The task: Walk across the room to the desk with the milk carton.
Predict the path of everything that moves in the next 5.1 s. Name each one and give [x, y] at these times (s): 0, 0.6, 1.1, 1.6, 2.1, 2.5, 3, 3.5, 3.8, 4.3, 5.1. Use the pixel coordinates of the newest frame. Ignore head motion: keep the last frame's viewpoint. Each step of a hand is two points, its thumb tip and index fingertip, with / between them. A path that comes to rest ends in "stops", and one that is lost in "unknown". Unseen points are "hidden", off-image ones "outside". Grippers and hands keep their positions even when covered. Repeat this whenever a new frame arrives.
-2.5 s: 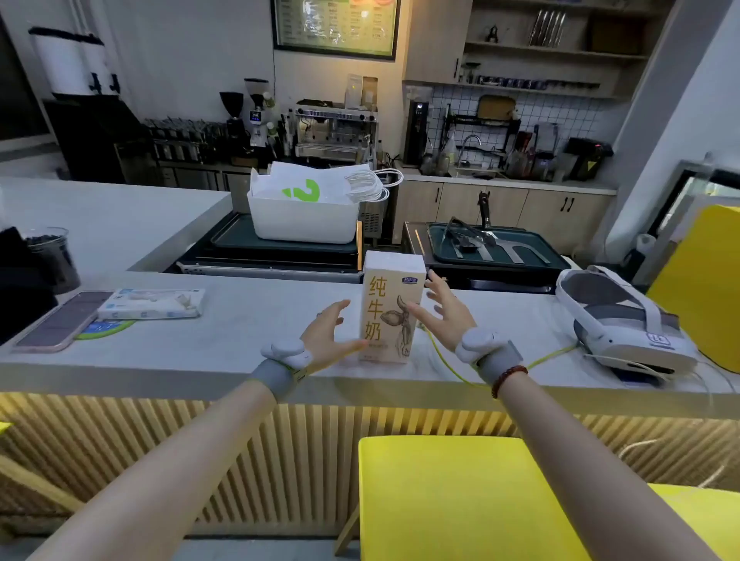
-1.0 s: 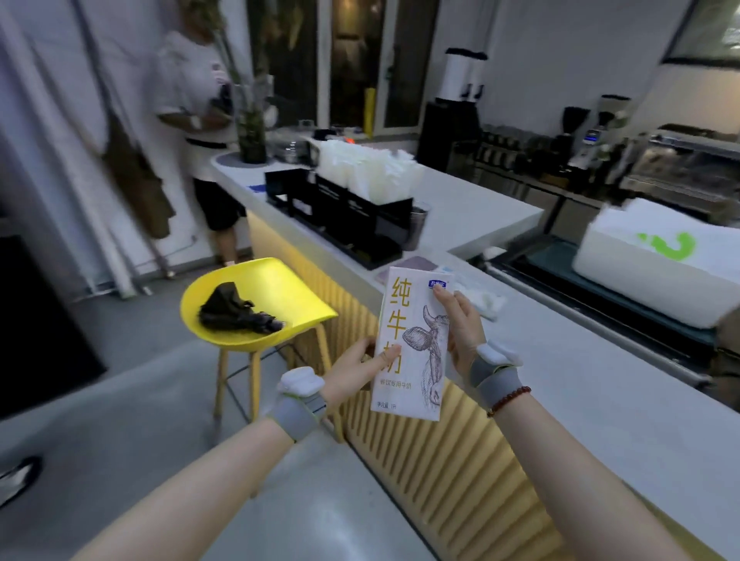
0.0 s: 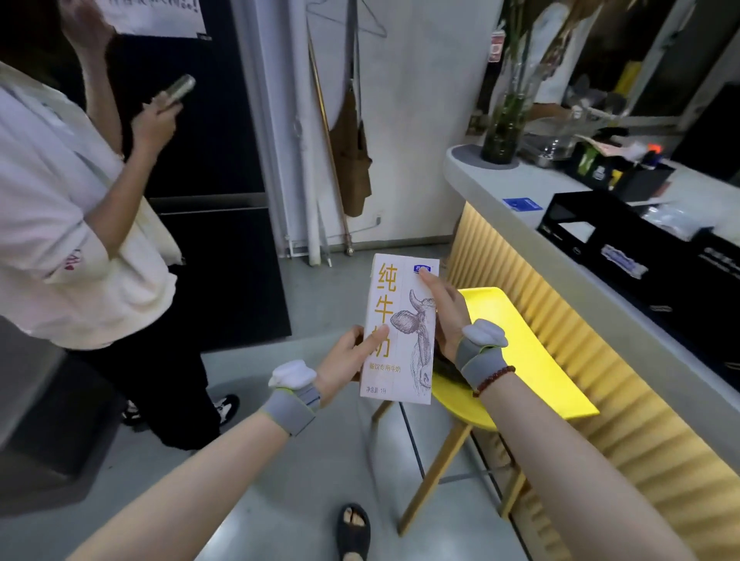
white milk carton with cow drawing: [400, 329] [379, 214] [367, 162] [387, 130] [422, 116] [460, 115] [522, 122] [585, 129] [622, 131] [684, 143] outside
left hand: [384, 323]/[379, 337] [369, 204]/[368, 222] [359, 150]/[361, 168] [383, 121]/[383, 138] [418, 106]/[419, 121] [457, 108]/[455, 118] [520, 113]/[520, 124] [585, 120]/[583, 132] [625, 120]/[620, 135] [686, 134]/[678, 146] outside
right hand: [412, 269]/[410, 289] [387, 173]/[388, 192] [376, 131]/[379, 152] [395, 102]/[398, 122] [433, 96]/[433, 113] [473, 99]/[474, 113] [537, 109]/[535, 118] [603, 113]/[600, 127] [644, 114]/[641, 130] [709, 126]/[705, 145] outside

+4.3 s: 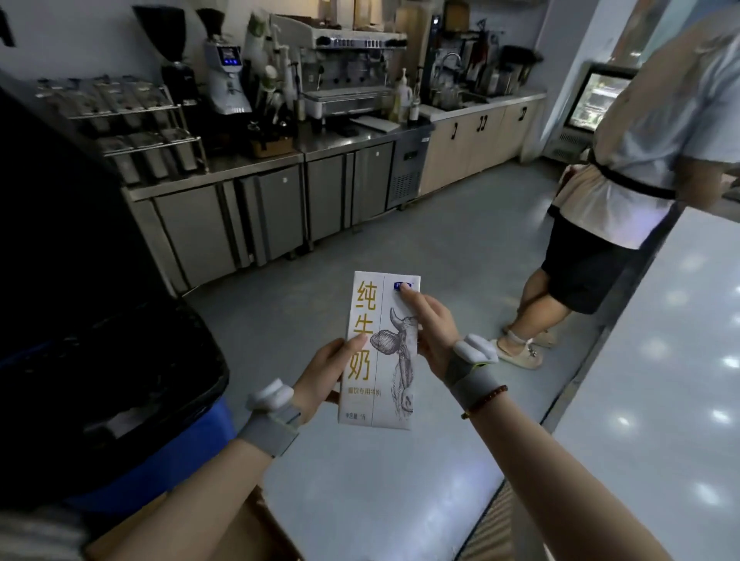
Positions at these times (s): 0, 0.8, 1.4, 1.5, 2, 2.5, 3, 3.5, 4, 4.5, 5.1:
white milk carton with cow drawing: [380, 348] [408, 208] [425, 162] [433, 156] [460, 137] [490, 119] [524, 117] [552, 111] [585, 105] [620, 111] [675, 118]
left hand: [361, 337]/[363, 360] [397, 194]/[397, 216] [419, 148]/[419, 164] [429, 142]/[429, 157] [455, 128]/[454, 141] [487, 111]/[486, 122] [522, 110]/[519, 119] [551, 102]/[547, 112] [582, 102]/[580, 108] [621, 107]/[618, 115] [676, 111]/[673, 120]
right hand: [393, 288]/[392, 309] [420, 176]/[420, 195] [438, 138]/[438, 156] [447, 132]/[447, 149] [472, 117]/[471, 133] [504, 104]/[502, 114] [537, 103]/[535, 115] [567, 97]/[565, 108] [598, 89]/[596, 103] [637, 94]/[634, 108] [695, 105]/[690, 116]

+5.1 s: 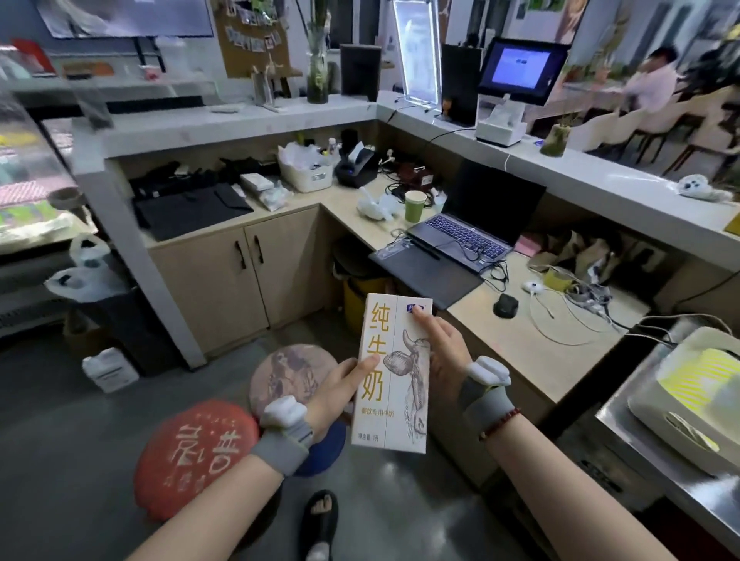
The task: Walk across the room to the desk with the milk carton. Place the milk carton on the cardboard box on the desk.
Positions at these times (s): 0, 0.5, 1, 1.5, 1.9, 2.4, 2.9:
white milk carton with cow drawing: [393, 371] [388, 252] [441, 238] [498, 251] [527, 274] [534, 303] [534, 308]
left hand: [377, 355]/[378, 366] [377, 240]/[380, 255] [435, 226]/[434, 243] [492, 257]/[492, 254] [517, 282]/[522, 280] [514, 312]/[528, 304] [511, 307]/[524, 303]
right hand: [410, 304]/[406, 324] [403, 209]/[407, 228] [462, 204]/[462, 219] [519, 230]/[522, 234] [542, 264]/[552, 260] [539, 299]/[556, 294] [537, 307]/[557, 305]

